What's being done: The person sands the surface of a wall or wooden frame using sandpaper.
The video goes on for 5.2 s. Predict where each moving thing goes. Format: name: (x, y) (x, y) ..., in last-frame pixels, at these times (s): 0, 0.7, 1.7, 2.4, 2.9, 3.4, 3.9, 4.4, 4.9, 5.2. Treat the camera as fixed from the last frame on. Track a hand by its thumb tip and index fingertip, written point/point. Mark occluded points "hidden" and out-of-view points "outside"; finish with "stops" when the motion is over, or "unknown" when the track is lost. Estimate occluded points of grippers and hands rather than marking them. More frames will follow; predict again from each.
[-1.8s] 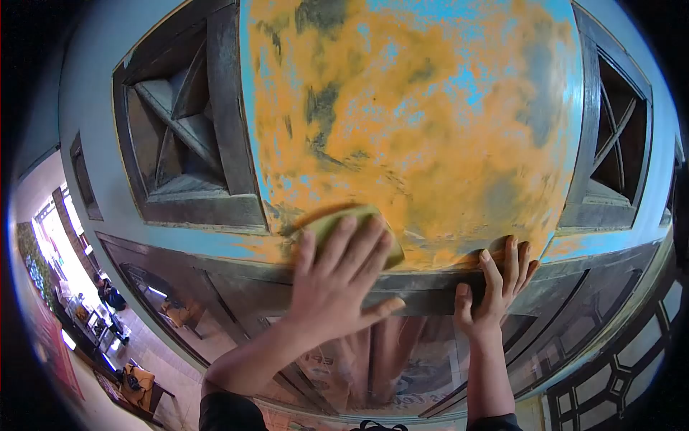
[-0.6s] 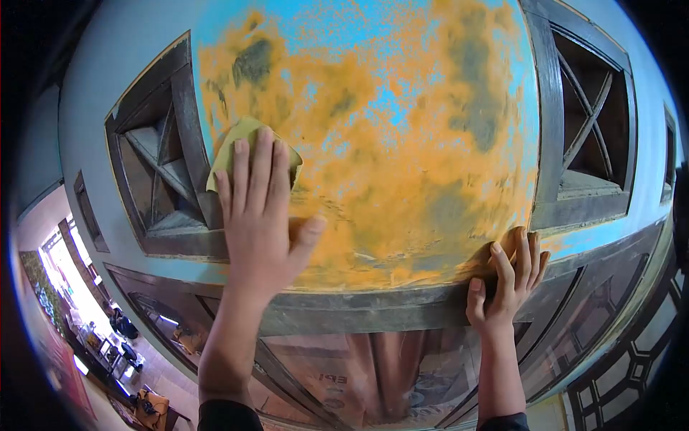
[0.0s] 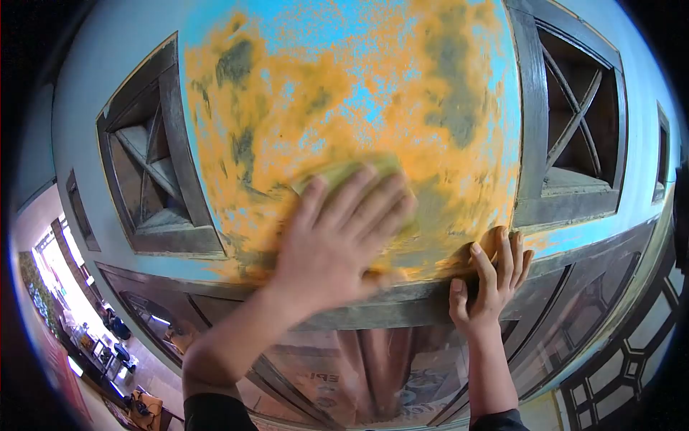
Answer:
olive-yellow folded sandpaper: (353, 192) (421, 180) (486, 253) (487, 232) (491, 246) (499, 244) (519, 160) (491, 166) (519, 222) (447, 250)
left hand: (400, 276)/(400, 194) (452, 281)/(468, 209) (459, 295)/(469, 295) (396, 238)/(405, 175) (384, 269)/(382, 211) (386, 278)/(383, 222) (382, 214)/(398, 150) (370, 235)/(374, 173) (277, 298)/(252, 261) (259, 302)/(229, 268)
right hand: (458, 276)/(471, 245) (476, 281)/(486, 251) (480, 343)/(493, 307) (453, 300)/(455, 244) (446, 310)/(463, 254) (446, 294)/(474, 242) (469, 222)/(494, 156) (459, 245)/(464, 177) (470, 270)/(494, 224) (399, 301)/(417, 258)

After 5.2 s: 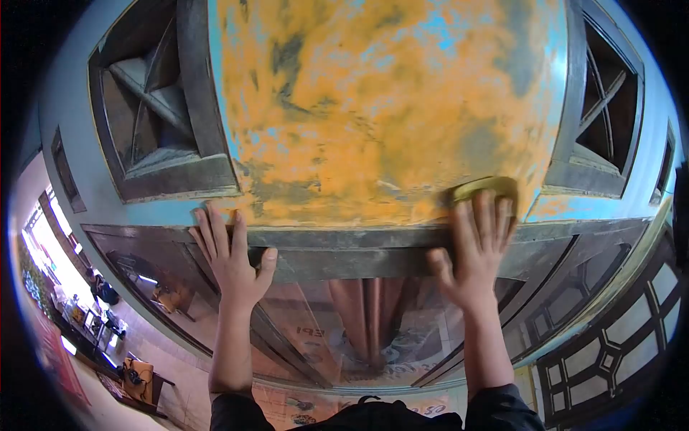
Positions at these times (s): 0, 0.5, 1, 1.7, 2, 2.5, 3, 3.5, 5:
olive-yellow folded sandpaper: (484, 197) (476, 200) (429, 207) (423, 208) (434, 212) (384, 208) (365, 116) (335, 116) (252, 88)
left hand: (271, 248)/(237, 208) (265, 259)/(234, 217) (254, 268)/(236, 223) (242, 270)/(230, 225) (242, 272)/(231, 228) (249, 276)/(239, 232) (259, 278)/(250, 235) (263, 275)/(259, 240) (265, 277)/(260, 241)
right hand: (431, 247)/(455, 202) (414, 236)/(454, 194) (356, 249)/(391, 208) (342, 250)/(376, 210) (349, 248)/(386, 210) (332, 257)/(345, 215) (307, 203)/(337, 135) (300, 215)/(306, 133) (251, 192)/(233, 126)

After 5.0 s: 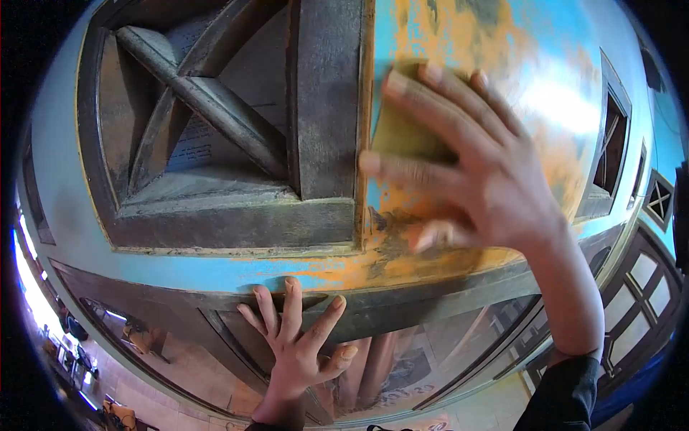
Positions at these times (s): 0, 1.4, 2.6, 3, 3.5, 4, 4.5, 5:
olive-yellow folded sandpaper: (422, 119) (489, 261) (563, 249) (574, 243) (567, 246) (564, 241) (593, 234) (597, 237)
left hand: (353, 342)/(338, 302) (354, 339)/(326, 293) (497, 295)/(482, 239) (543, 235)/(558, 189) (552, 230)/(564, 182) (551, 232)/(564, 184) unknown
right hand: (407, 254)/(370, 161) (442, 311)/(453, 268) (536, 281)/(547, 244) (555, 262)/(563, 234) (546, 270)/(560, 242) (548, 268)/(565, 245) (576, 256)/(584, 228) (581, 250)/(590, 227)

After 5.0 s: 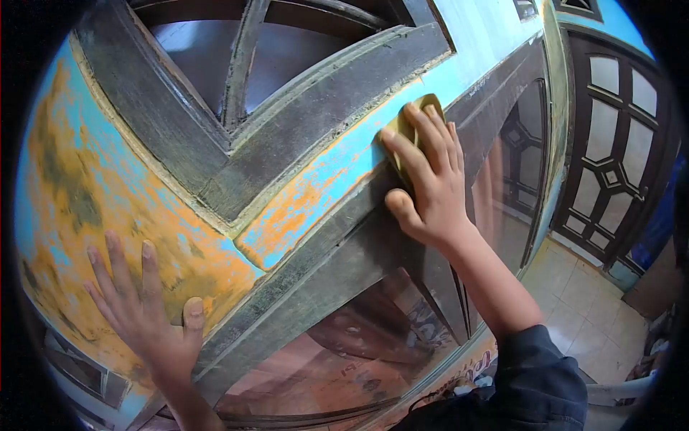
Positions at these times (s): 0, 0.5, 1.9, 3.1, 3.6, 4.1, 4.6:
olive-yellow folded sandpaper: (415, 135) (379, 171) (363, 194) (344, 204) (387, 135) (341, 197) (388, 129)
right hand: (376, 197)/(382, 130) (350, 259)/(341, 188) (327, 287)/(318, 215) (311, 301)/(289, 236) (342, 210)/(347, 142) (307, 282)/(292, 224) (345, 193)/(350, 126)

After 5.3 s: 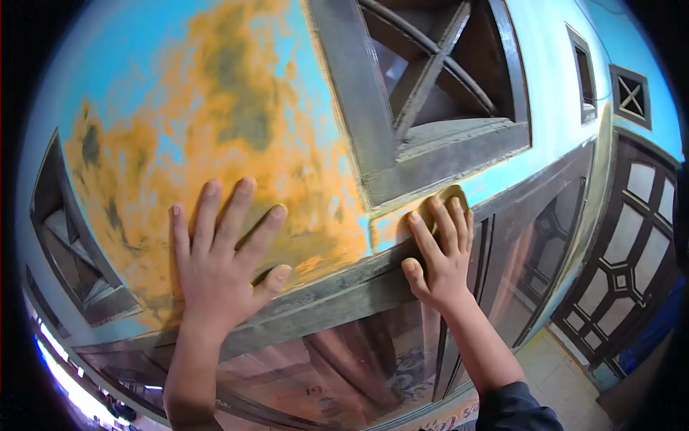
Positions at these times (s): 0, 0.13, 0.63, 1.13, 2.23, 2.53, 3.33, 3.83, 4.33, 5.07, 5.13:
olive-yellow folded sandpaper: (439, 211) (410, 233) (240, 222) (203, 230) (140, 152) (146, 199) (178, 196) (153, 259) (176, 263) (167, 292) (175, 294)
left hand: (278, 263)/(265, 206) (226, 258)/(210, 202) (182, 283)/(160, 232) (189, 316)/(167, 275) unknown
right hand: (393, 265)/(404, 221) (364, 292)/(371, 241) (241, 304)/(204, 262) (224, 291)/(184, 265) (162, 227)/(130, 173) (171, 263)/(132, 218) (197, 279)/(163, 222) (172, 315)/(138, 271) (197, 327)/(166, 290) (185, 334)/(153, 297) (195, 344)/(162, 313)

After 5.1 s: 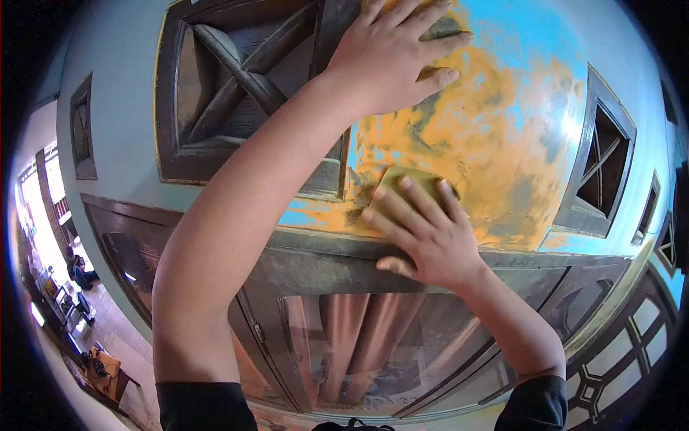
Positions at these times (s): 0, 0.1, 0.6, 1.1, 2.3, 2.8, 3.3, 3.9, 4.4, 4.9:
olive-yellow folded sandpaper: (411, 200) (413, 206) (415, 173) (388, 196) (387, 165) (391, 195) (510, 152) (537, 147) (453, 179) (461, 113)
right hand: (389, 249)/(379, 195) (387, 265)/(370, 216) (390, 235)/(375, 180) (377, 256)/(357, 201) (361, 235)/(353, 172) (370, 265)/(364, 201) (473, 198)/(488, 145) (496, 179)/(513, 134) (411, 240)/(411, 182) (407, 189)/(413, 122)

